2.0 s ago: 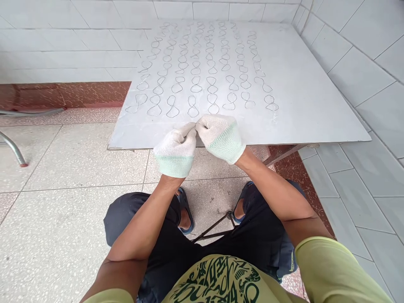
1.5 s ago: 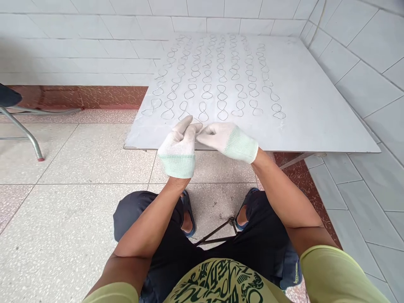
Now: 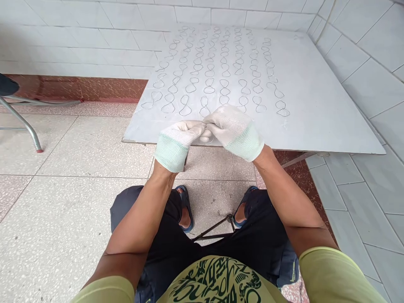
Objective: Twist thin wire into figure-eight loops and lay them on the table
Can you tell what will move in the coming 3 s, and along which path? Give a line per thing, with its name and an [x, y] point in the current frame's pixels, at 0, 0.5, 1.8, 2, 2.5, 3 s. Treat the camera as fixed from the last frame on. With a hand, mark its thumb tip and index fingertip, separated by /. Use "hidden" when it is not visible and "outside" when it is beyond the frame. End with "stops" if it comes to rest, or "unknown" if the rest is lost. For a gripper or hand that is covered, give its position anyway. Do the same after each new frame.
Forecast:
thin dark wire: [206, 124] [197, 116] [201, 105] [201, 113] stops
left hand: [210, 122]/[205, 137] [193, 117]/[194, 119] [197, 119]/[194, 120] [192, 116]/[191, 120] [193, 114]/[187, 118] [195, 119]/[194, 128]
right hand: [205, 122]/[208, 137] [198, 123]/[200, 136] [209, 123]/[207, 127] [213, 126]/[208, 129] stops

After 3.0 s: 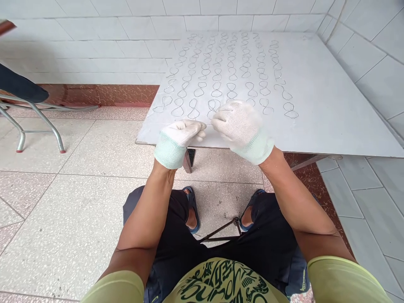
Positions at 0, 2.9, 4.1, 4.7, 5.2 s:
thin dark wire: [210, 117] [209, 125] [210, 120] [210, 118] [211, 116]
left hand: [203, 121]/[202, 130] [210, 147]/[206, 152] [209, 141]/[207, 147] [210, 136]/[207, 145] [208, 135]/[206, 144]

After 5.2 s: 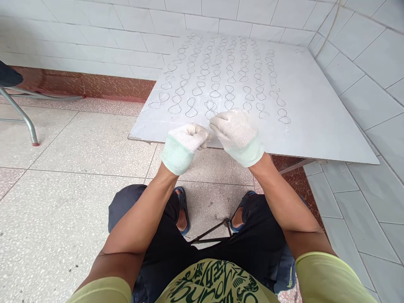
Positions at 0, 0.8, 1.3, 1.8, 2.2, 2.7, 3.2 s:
thin dark wire: [210, 116] [212, 115] [205, 122] [205, 120] [207, 123] [210, 122] [205, 127]
left hand: [207, 134]/[204, 144] [204, 128]/[203, 135] [196, 122]/[198, 127] [197, 116]/[199, 120] [206, 133]/[193, 141] [202, 135]/[200, 129] [200, 134]/[197, 144]
right hand: [213, 123]/[212, 130] [219, 123]/[213, 129] [210, 132]/[208, 138] [211, 130]/[208, 135] [223, 128]/[217, 136] [220, 128]/[215, 134] [214, 127]/[209, 133]

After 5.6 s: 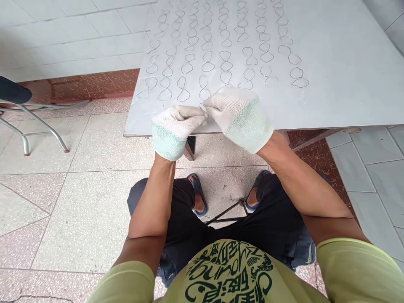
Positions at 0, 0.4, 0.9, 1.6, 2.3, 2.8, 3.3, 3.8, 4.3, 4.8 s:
thin dark wire: [205, 112] [203, 109] [202, 106] [206, 111] [202, 120] [207, 104] [207, 109] [207, 110] [205, 122] [208, 138]
left hand: [205, 117]/[205, 126] [198, 111]/[203, 120] [199, 110]/[200, 123] [206, 113]/[201, 125] [211, 118]/[201, 126] [208, 109]/[200, 102] [209, 109]/[208, 120] [204, 116]/[212, 117] [201, 122]/[206, 124] [204, 129]/[209, 130]
right hand: [201, 107]/[217, 119] [205, 105]/[212, 124] [205, 111]/[206, 125] [210, 100]/[202, 95] [208, 113]/[200, 123] [213, 97]/[205, 101] [209, 99]/[204, 101] [207, 103]/[207, 110] [198, 100]/[208, 112] [195, 106]/[210, 119]

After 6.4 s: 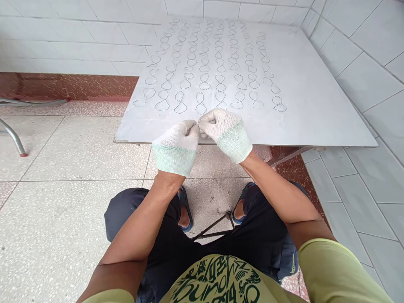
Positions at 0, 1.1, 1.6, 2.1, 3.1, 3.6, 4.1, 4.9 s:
thin dark wire: [199, 127] [198, 126] [200, 135] [194, 126] [204, 128] [207, 137] [202, 128] [199, 130]
left hand: [193, 127]/[195, 136] [191, 132]/[192, 146] [200, 137]/[195, 150] [191, 128]/[189, 145] [206, 135]/[211, 140] [207, 141]/[205, 144] [205, 124]/[197, 139] [199, 125]/[190, 139]
right hand: [199, 124]/[200, 129] [200, 114]/[201, 120] [197, 119]/[201, 129] [189, 121]/[200, 133] [204, 126]/[214, 137] [207, 136]/[219, 144] [196, 135]/[208, 142] [202, 131]/[211, 143]

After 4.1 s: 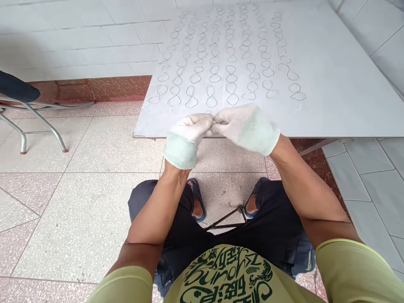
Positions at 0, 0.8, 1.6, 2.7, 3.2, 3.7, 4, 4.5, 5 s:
thin dark wire: [213, 120] [209, 123] [208, 123] [208, 118] [208, 124] [208, 122] [208, 119] [210, 119] [206, 112]
left hand: [215, 117]/[208, 132] [210, 118]/[201, 133] [207, 111]/[201, 131] [203, 104]/[202, 119] unknown
right hand: [207, 128]/[218, 135] [213, 124]/[222, 136] [202, 129]/[223, 139] [212, 117]/[212, 126] [210, 121]/[224, 133] [210, 117]/[216, 129] [210, 117]/[212, 126] [209, 116]/[211, 128] [210, 112]/[202, 111]

